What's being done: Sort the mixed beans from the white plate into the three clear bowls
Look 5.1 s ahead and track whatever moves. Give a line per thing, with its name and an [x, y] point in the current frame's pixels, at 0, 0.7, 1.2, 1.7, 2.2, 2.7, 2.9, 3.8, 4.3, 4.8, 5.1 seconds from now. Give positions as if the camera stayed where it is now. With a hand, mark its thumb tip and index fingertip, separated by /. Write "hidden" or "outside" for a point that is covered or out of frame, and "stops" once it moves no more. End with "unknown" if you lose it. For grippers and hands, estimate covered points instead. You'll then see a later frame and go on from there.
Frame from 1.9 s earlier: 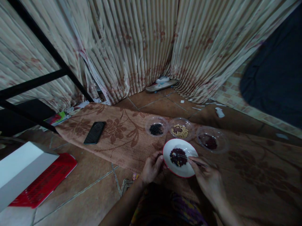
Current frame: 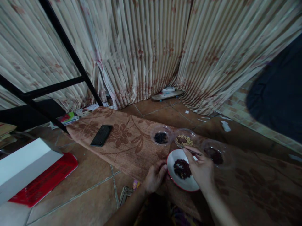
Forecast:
metal tweezers: [189, 150] [197, 176] [197, 175] [202, 168] [188, 147] [194, 172] [192, 171] [192, 171] [192, 171] [181, 141] [193, 155]
right hand: [186, 150]/[184, 148] [197, 177]/[194, 175] [196, 177]/[194, 175] [198, 168]/[196, 166] [184, 147]/[183, 146] [193, 172]/[191, 171] [191, 172]/[189, 171] [190, 172]/[188, 171] [192, 172]/[190, 171] [180, 141]/[179, 139] [190, 156]/[189, 154]

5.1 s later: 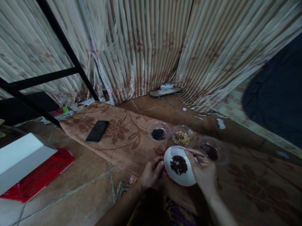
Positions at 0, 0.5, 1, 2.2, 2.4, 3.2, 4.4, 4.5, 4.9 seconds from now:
metal tweezers: [191, 151] [190, 167] [187, 166] [183, 140] [193, 148] [188, 170] [188, 169] [187, 168] [193, 164]
right hand: [188, 153]/[186, 151] [189, 168]/[187, 166] [186, 167]/[185, 166] [181, 139]/[179, 137] [190, 148]/[187, 147] [188, 172]/[185, 168] [188, 170]/[185, 169] [188, 170]/[185, 168] [191, 164]/[189, 162]

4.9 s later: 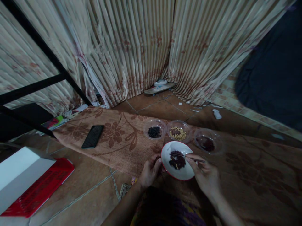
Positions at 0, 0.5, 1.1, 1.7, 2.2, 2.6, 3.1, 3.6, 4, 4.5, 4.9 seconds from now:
metal tweezers: [190, 158] [179, 139] [196, 166] [191, 165] [195, 159] [174, 137] [195, 168] [196, 170] [195, 170] [189, 143] [195, 143]
right hand: [188, 158]/[186, 156] [177, 139]/[175, 138] [194, 167]/[192, 165] [190, 167]/[188, 166] [191, 160]/[190, 158] [172, 136]/[169, 135] [193, 169]/[191, 166] [193, 171]/[192, 170] [192, 171]/[191, 169] [184, 144]/[182, 143] [192, 144]/[190, 142]

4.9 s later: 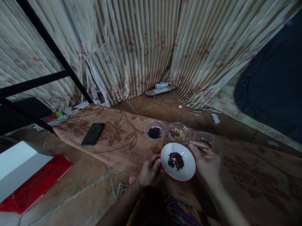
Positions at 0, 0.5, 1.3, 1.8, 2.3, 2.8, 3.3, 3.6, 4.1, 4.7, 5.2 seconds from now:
metal tweezers: [194, 145] [197, 167] [196, 166] [197, 167] [195, 171] [194, 171] [201, 144] [203, 151] [201, 172] [200, 173] [202, 172]
right hand: [191, 146]/[189, 144] [194, 168]/[193, 165] [192, 168]/[191, 165] [194, 168]/[193, 166] [192, 172]/[190, 170] [191, 172]/[189, 170] [197, 144]/[196, 144] [201, 150]/[199, 148] [201, 173]/[198, 171] [198, 175]/[195, 172] [201, 173]/[199, 171]

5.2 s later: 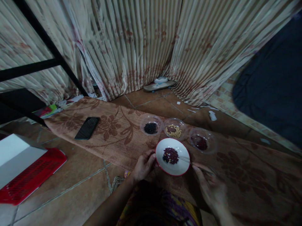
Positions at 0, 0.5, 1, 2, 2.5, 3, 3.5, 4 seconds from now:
metal tweezers: [196, 166] [225, 150] [208, 165] [195, 167] [221, 160] [217, 159] [198, 165] [196, 166]
right hand: [195, 168]/[193, 166] [224, 150]/[222, 150] [206, 167]/[206, 164] [194, 169]/[191, 166] [217, 161]/[215, 159] [214, 160]/[213, 157] [198, 167]/[196, 165] [195, 169]/[193, 166]

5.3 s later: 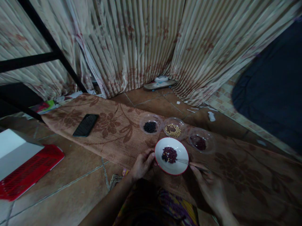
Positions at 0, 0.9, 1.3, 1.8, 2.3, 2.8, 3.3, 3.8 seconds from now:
metal tweezers: [193, 166] [193, 165] [193, 166] [228, 151] [211, 161] [192, 165] stops
right hand: [192, 168]/[189, 166] [192, 167]/[190, 165] [192, 166]/[190, 166] [224, 151]/[223, 151] [209, 161]/[207, 159] [192, 167]/[189, 165] [191, 167]/[189, 165] [194, 167]/[191, 165]

